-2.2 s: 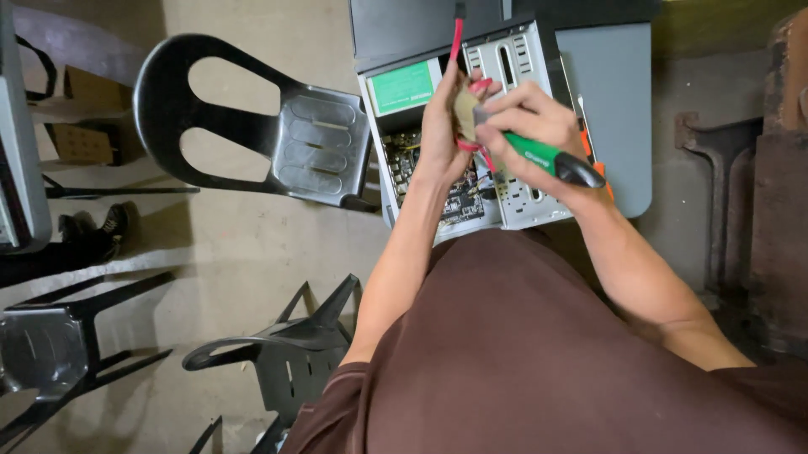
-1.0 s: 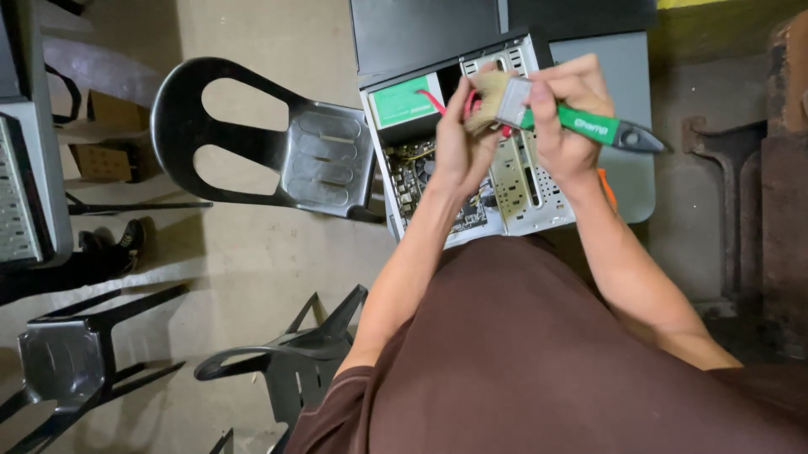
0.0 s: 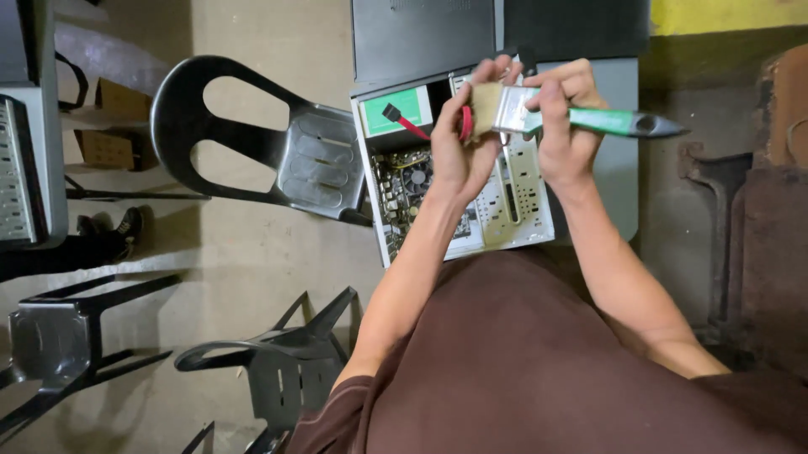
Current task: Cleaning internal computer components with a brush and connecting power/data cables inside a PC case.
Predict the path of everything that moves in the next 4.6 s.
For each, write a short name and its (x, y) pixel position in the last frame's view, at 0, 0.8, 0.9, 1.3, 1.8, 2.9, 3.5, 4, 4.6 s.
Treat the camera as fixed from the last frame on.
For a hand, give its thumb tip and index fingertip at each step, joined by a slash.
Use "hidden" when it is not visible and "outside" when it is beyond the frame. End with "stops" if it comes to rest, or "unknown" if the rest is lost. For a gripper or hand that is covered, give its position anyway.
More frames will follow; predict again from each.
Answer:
green-handled paintbrush: (568, 117) (517, 133) (501, 139) (492, 111) (505, 138) (498, 113) (465, 145) (548, 105) (555, 121)
coiled red SATA cable: (465, 122) (429, 123) (416, 117) (406, 118) (417, 108) (409, 120) (398, 123) (426, 140) (443, 111)
left hand: (466, 84)/(495, 62) (447, 71)/(474, 88) (435, 66)/(464, 86) (420, 61)/(455, 75) (442, 63)/(472, 76) (425, 80)/(462, 92) (397, 82)/(454, 104) (379, 82)/(438, 95) (432, 75)/(457, 82)
right hand: (543, 93)/(532, 110) (464, 107)/(466, 116) (449, 115)/(454, 124) (443, 95)/(450, 110) (459, 100)/(475, 124) (455, 104)/(464, 117) (423, 122)/(425, 134) (502, 88)/(500, 118) (542, 93)/(528, 118)

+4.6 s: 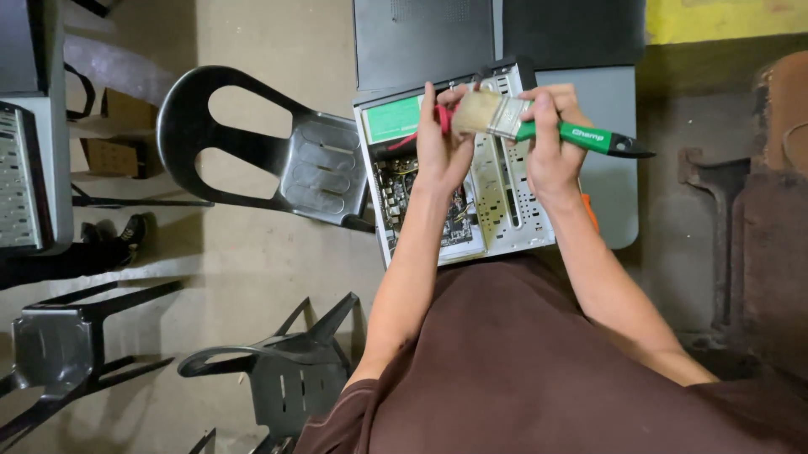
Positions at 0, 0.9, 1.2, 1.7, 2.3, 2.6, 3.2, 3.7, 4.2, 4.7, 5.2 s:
green-handled paintbrush: (550, 129) (539, 123) (546, 108) (522, 132) (539, 100) (528, 116) (624, 123) (565, 194) (547, 119) (525, 60) (567, 127)
coiled red SATA cable: (442, 120) (444, 119) (444, 100) (420, 105) (439, 89) (428, 96) (310, 104) (350, 119) (326, 188) (358, 235) (394, 189)
left hand: (431, 85)/(455, 92) (440, 69)/(483, 40) (435, 51)/(479, 15) (426, 47)/(466, 6) (417, 38)/outside (417, 44)/(460, 9) (317, 88)/(335, 101) (362, 113)/(360, 108) (336, 183)/(333, 178) (367, 232)/(363, 246) (393, 169)/(393, 192)
right hand: (538, 102)/(525, 126) (529, 97)/(510, 126) (533, 79)/(515, 113) (504, 101)/(493, 128) (538, 68)/(515, 96) (510, 88)/(492, 112) (606, 102)/(601, 134) (546, 186)/(562, 195) (520, 118)/(534, 129) (501, 67)/(522, 62) (563, 105)/(579, 104)

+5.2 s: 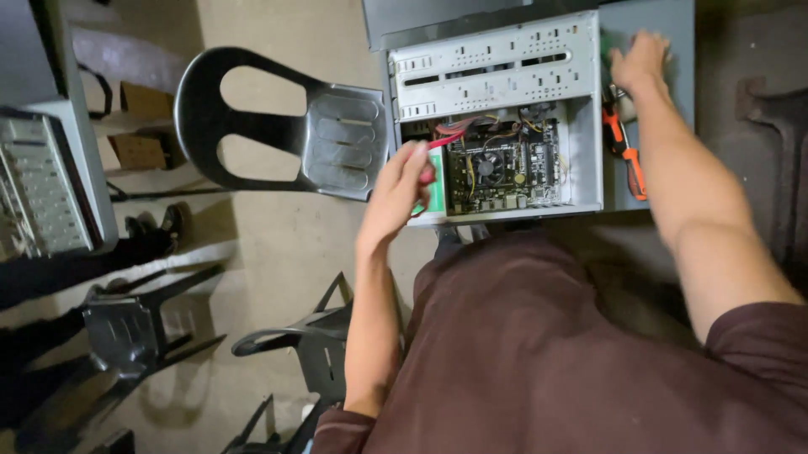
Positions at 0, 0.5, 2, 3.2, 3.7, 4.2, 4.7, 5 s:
coiled red SATA cable: (427, 170) (513, 112) (525, 143) (518, 184) (532, 172) stops
left hand: (424, 148)/(425, 174) (519, 106)/(519, 124) (502, 106)/(527, 87) (527, 141)/(534, 138) (519, 153)/(527, 114) (543, 135)/(549, 112) (546, 127)/(536, 149) (550, 122)/(554, 124)
right hand: (609, 43)/(629, 39) (552, 82)/(546, 87) (549, 125)/(547, 134) (538, 150)/(537, 144) (556, 131)/(555, 128) (560, 125)/(555, 119) (559, 124)/(551, 126) (553, 124)/(544, 129)

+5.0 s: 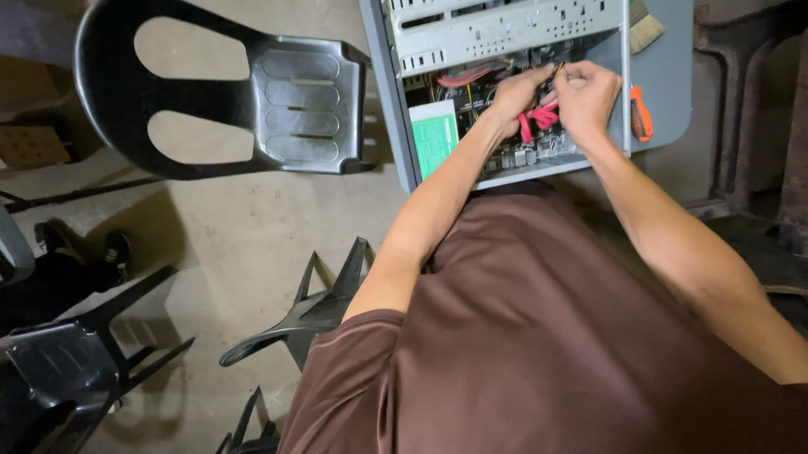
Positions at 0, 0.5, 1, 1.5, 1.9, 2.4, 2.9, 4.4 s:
right hand: (561, 66)/(551, 72) (551, 82)/(552, 65) (545, 92)/(553, 71) (544, 93)/(551, 79) (545, 94)/(551, 80) (546, 88)/(551, 78) (547, 85)/(553, 73) (548, 79)/(542, 71)

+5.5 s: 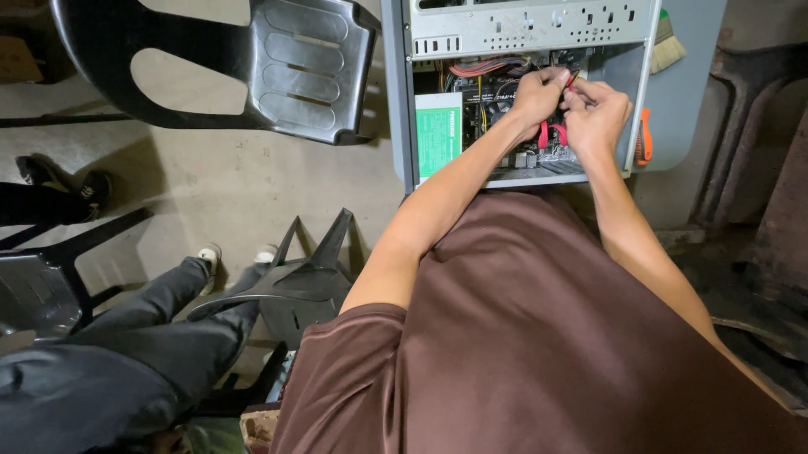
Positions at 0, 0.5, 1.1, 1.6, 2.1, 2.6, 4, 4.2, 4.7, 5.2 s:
coiled red SATA cable: (553, 131) (552, 129) (551, 128) (553, 130) (551, 127) (551, 127) (550, 122) (551, 122) (564, 119) (572, 127)
left hand: (567, 72)/(572, 73) (568, 70)/(574, 72) (563, 75)/(567, 84) (563, 79)/(568, 86) (563, 74)/(570, 82) (568, 70)/(574, 70) (567, 60)/(564, 61) (569, 56)/(561, 59) (562, 137)/(543, 145) (545, 129)/(547, 121)
right hand: (571, 91)/(565, 79) (570, 89)/(563, 80) (566, 86)/(562, 81) (567, 88)/(563, 80) (569, 86)/(562, 80) (569, 85)/(566, 80) (570, 81)/(565, 84) (568, 80)/(565, 83) (620, 124)/(620, 110) (567, 147)/(572, 132)

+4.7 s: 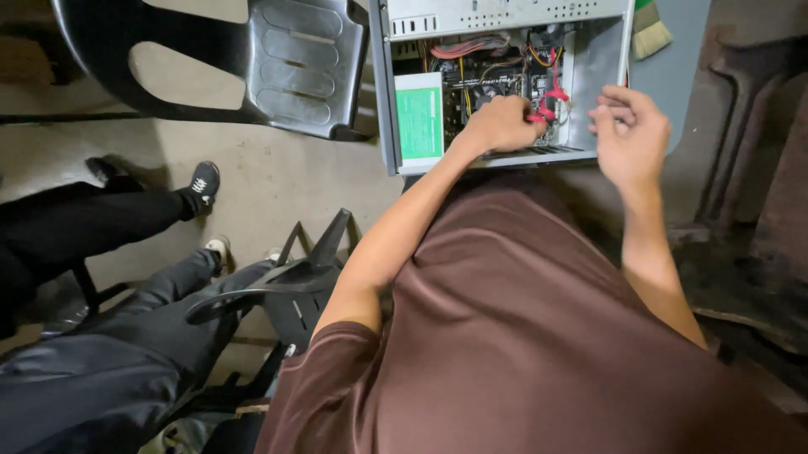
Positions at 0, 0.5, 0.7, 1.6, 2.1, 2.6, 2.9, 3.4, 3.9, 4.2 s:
coiled red SATA cable: (547, 105) (554, 110) (555, 108) (552, 104) (559, 101) (559, 95) (561, 102) (574, 112) stops
left hand: (545, 122)/(528, 132) (527, 113)/(531, 107) (519, 105)/(534, 97) (544, 151)/(548, 145) (543, 142)/(550, 132) (540, 145)/(550, 97) (558, 136)/(565, 99) (594, 112)/(592, 88) (548, 138)/(558, 107) (562, 129)/(554, 111)
right hand: (603, 107)/(602, 93) (549, 130)/(553, 115) (538, 127)/(542, 118) (554, 131)/(555, 120) (554, 118)/(554, 126) (546, 122)/(542, 113) (564, 133)/(559, 131) (588, 117)/(596, 112) (612, 92)/(613, 89) (600, 92)/(600, 94)

